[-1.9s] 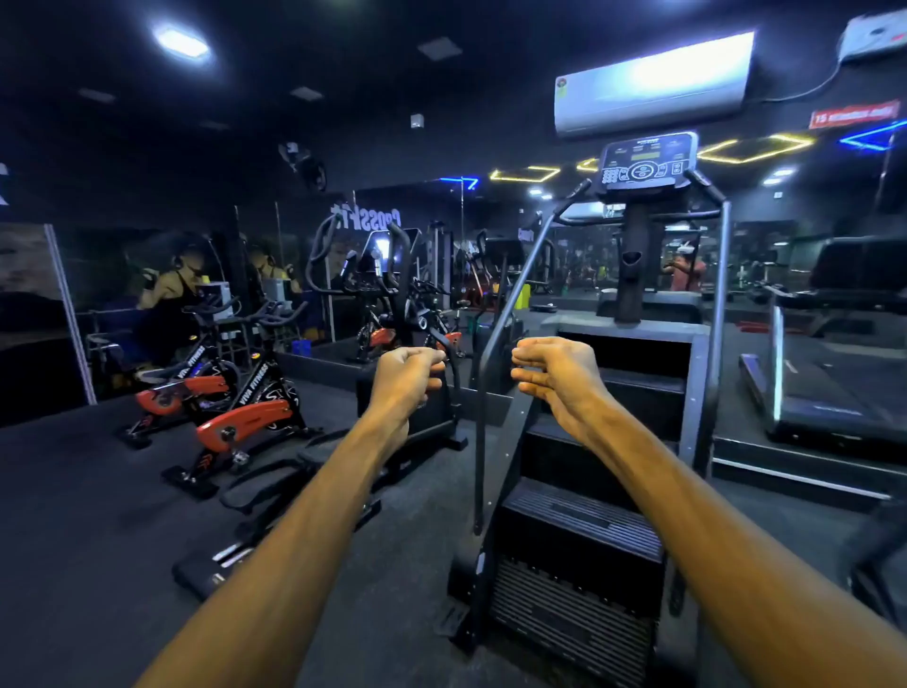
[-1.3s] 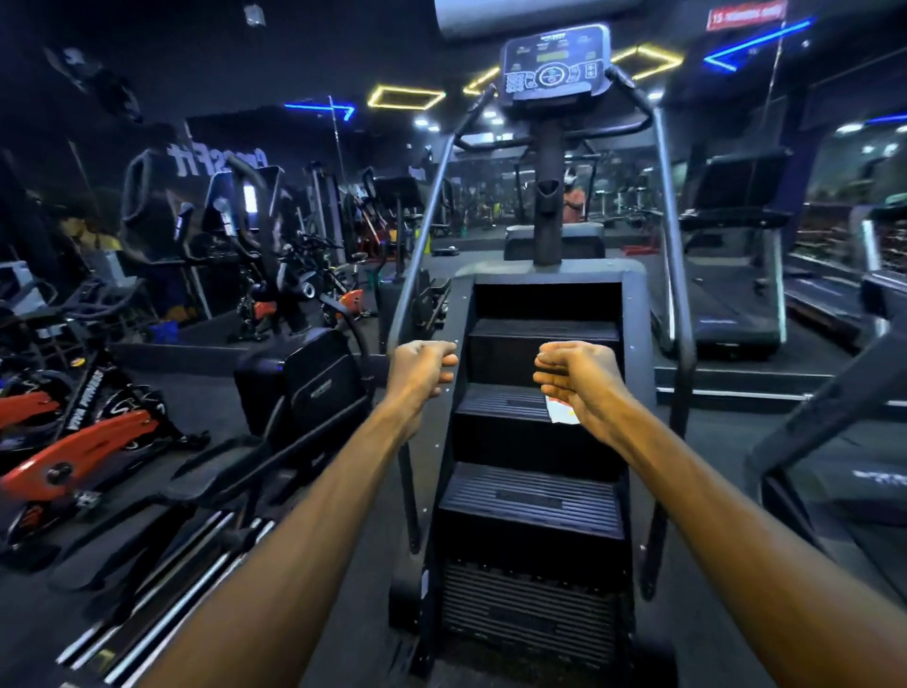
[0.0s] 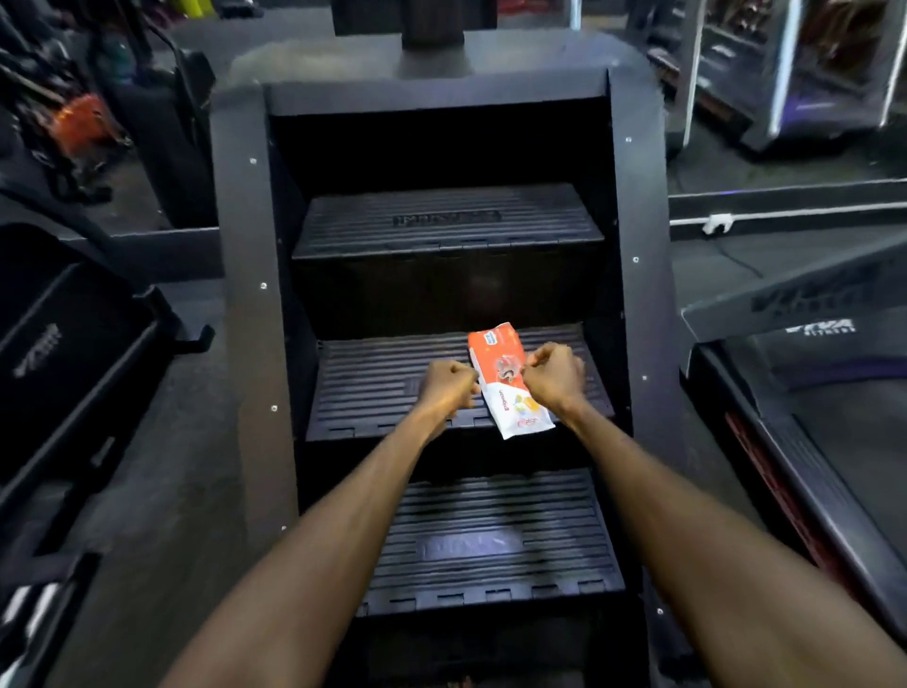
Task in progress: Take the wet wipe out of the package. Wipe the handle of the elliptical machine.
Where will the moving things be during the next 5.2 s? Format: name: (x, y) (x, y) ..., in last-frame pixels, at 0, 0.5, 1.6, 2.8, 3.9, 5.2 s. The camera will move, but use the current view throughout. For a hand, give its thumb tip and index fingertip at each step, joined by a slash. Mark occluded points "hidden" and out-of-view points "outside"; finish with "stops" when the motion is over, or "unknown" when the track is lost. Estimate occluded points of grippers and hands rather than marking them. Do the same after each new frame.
orange and white wet wipe package: (507, 380) (499, 373) (509, 375) outside hidden hidden
white wet wipe: hidden (504, 370) (500, 346) hidden hidden hidden
left hand: (471, 377)/(481, 384) (486, 393)/(494, 394) (482, 359)/(493, 357) unknown
right hand: (528, 371)/(525, 372) (521, 370)/(516, 365) (523, 349)/(518, 343) unknown

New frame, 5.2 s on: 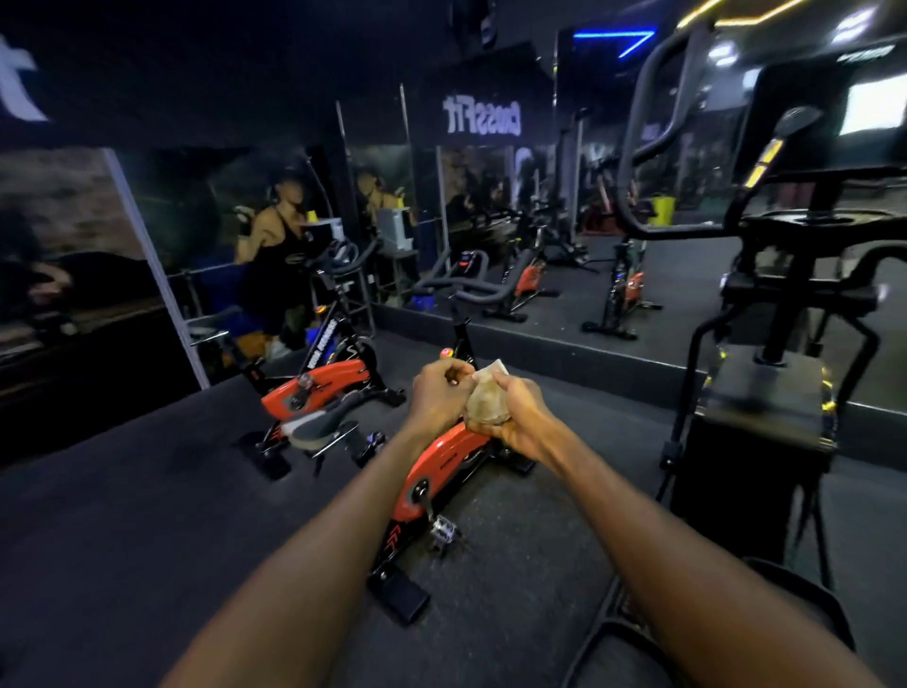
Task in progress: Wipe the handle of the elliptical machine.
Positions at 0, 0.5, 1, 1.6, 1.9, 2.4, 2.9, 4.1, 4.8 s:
white wet wipe: (488, 397) (515, 295) (586, 231) (628, 168) (629, 170) (630, 172) (620, 166) (626, 128) (623, 122)
left hand: (474, 377)/(477, 371) (497, 278)/(501, 276) (563, 231)/(567, 228) (615, 175)/(620, 177) (618, 162)/(625, 169) (621, 154)/(626, 163) (618, 160)/(625, 162) (624, 157)/(634, 161) (624, 141)/(634, 143)
right hand: (492, 370)/(475, 383) (525, 277)/(509, 287) (595, 211)/(582, 225) (623, 167)/(624, 178) (624, 155)/(632, 168) (626, 168)/(624, 183) (605, 183)/(611, 164) (621, 129)/(621, 121) (631, 130)/(624, 123)

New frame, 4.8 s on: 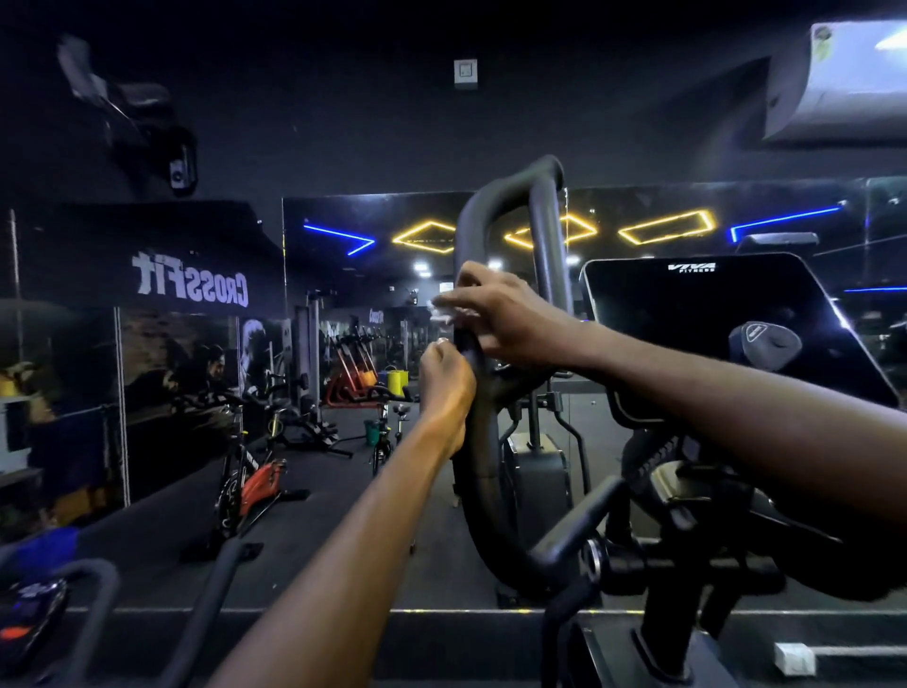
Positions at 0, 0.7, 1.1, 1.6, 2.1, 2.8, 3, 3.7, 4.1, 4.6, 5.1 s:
white wet wipe: (446, 308) (453, 257) (452, 251) (458, 225) (472, 198) (503, 170) (522, 162) (549, 168) (538, 175) (529, 199) (522, 206)
left hand: (447, 346)/(471, 354) (444, 304)/(465, 317) (447, 288)/(465, 298) (439, 271)/(457, 283) (438, 229)/(448, 236) (468, 191)/(466, 199) (469, 190)/(468, 198) (466, 192)/(467, 201) (466, 191)/(466, 198) (465, 191)/(466, 198) (464, 198)/(466, 201)
right hand: (466, 327)/(447, 310) (472, 264)/(453, 259) (474, 252)/(455, 250) (461, 233)/(465, 240) (475, 208)/(467, 210) (519, 191)/(512, 191) (530, 180)/(522, 176) (560, 180)/(552, 166) (559, 184)/(543, 176) (548, 200)/(536, 196) (540, 210)/(532, 211)

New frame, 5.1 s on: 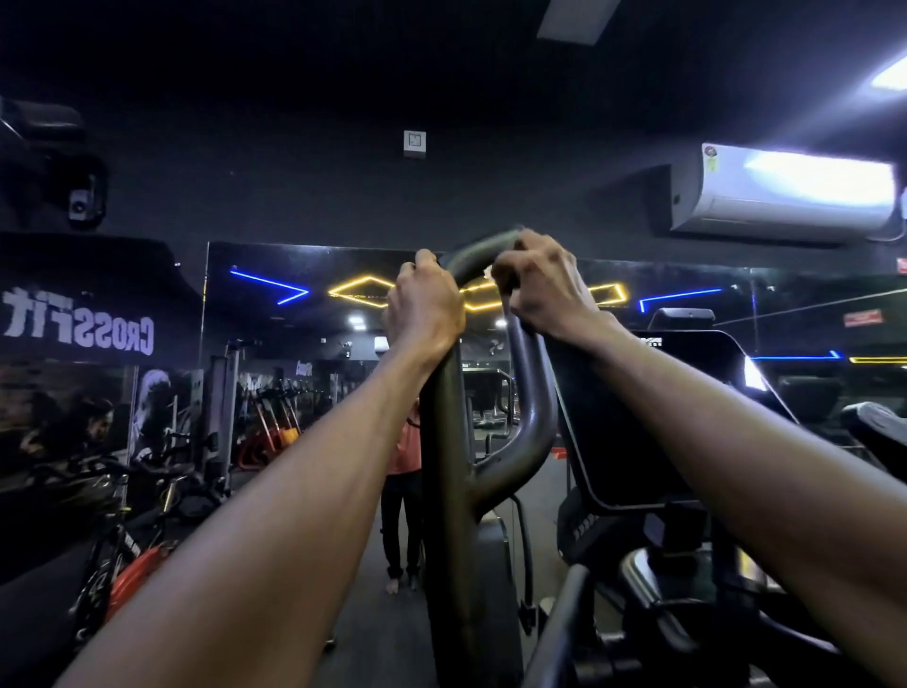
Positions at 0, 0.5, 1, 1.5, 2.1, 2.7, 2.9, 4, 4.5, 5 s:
white wet wipe: (493, 275) (512, 289) (522, 350) (514, 434) (485, 437) (476, 403) (464, 368) (463, 279) (479, 242) hidden
left hand: (433, 263)/(433, 265) (433, 273)/(435, 277) (426, 305)/(426, 302) (434, 338)/(427, 342) (431, 341)/(423, 341) (428, 340)/(426, 340) (429, 341)/(427, 340) (442, 281)/(427, 285) stops
right hand: (513, 280)/(503, 281) (516, 300)/(500, 298) (531, 364)/(518, 353) (519, 437)/(520, 426) (486, 420)/(491, 433) (482, 375)/(482, 384) (482, 365)/(470, 377) (469, 272)/(473, 293) (488, 259)/(490, 257) (486, 289)/(476, 279)

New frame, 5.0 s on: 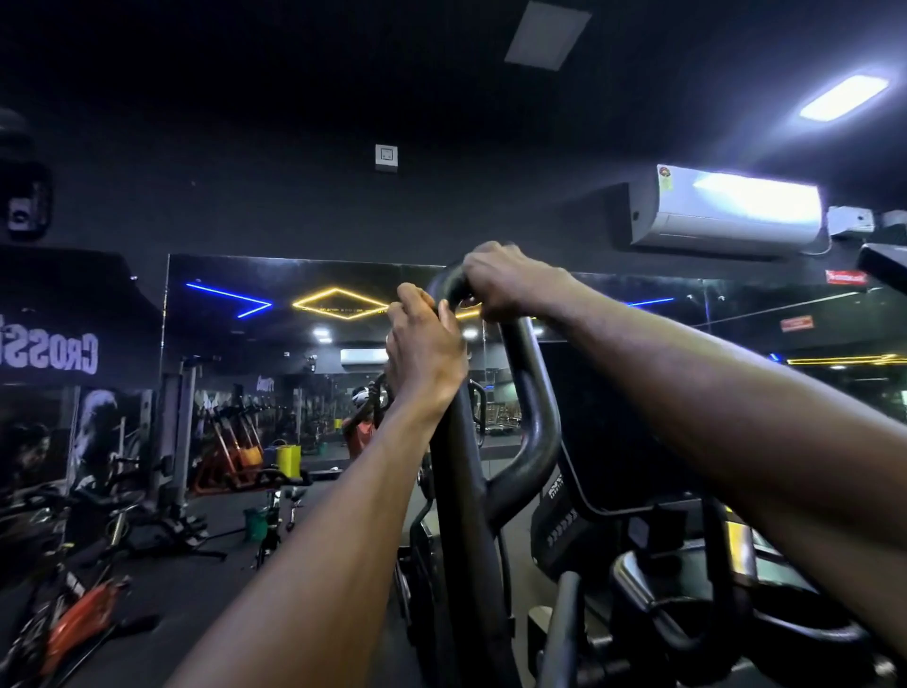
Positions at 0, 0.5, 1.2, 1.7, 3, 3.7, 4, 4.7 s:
white wet wipe: hidden hidden (491, 467) (500, 489) (515, 267) (525, 300) (536, 304) (527, 316)
left hand: (441, 298)/(424, 301) (441, 300)/(426, 308) (439, 327)/(423, 329) (438, 329)/(426, 332) (475, 300)/(458, 278) (476, 303)/(462, 288) (476, 308)/(459, 290) (469, 304)/(456, 291)
right hand: (483, 305)/(471, 295) (501, 363)/(507, 347) (492, 453)/(493, 473) (512, 477)/(521, 486) (512, 254)/(508, 272) (522, 313)/(522, 314) (522, 305)/(540, 329) (525, 294)/(494, 318)

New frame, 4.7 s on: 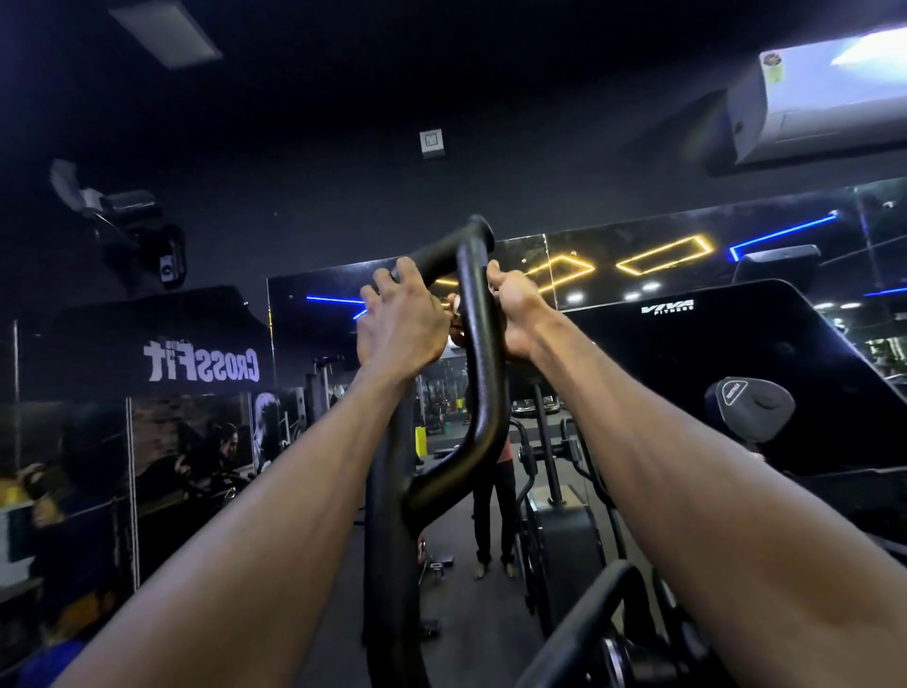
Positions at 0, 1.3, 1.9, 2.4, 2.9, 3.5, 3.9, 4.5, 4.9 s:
white wet wipe: (493, 294) (490, 476) (456, 502) (464, 441) (468, 381) (461, 311) (395, 296) (397, 243) (435, 222)
left hand: (423, 292)/(412, 281) (402, 357)/(418, 338) (395, 372)/(410, 329) (390, 376)/(385, 330) (394, 377)/(385, 340) (401, 369)/(386, 326) (383, 305)/(384, 318) (375, 233)/(374, 234) (448, 232)/(443, 247)
right hand: (491, 270)/(452, 302) (504, 441)/(439, 461) (475, 465)/(427, 512) (448, 457)/(440, 456) (456, 428)/(466, 406) (468, 343)/(454, 328) (396, 303)/(393, 303) (389, 263)/(395, 262) (444, 253)/(434, 247)

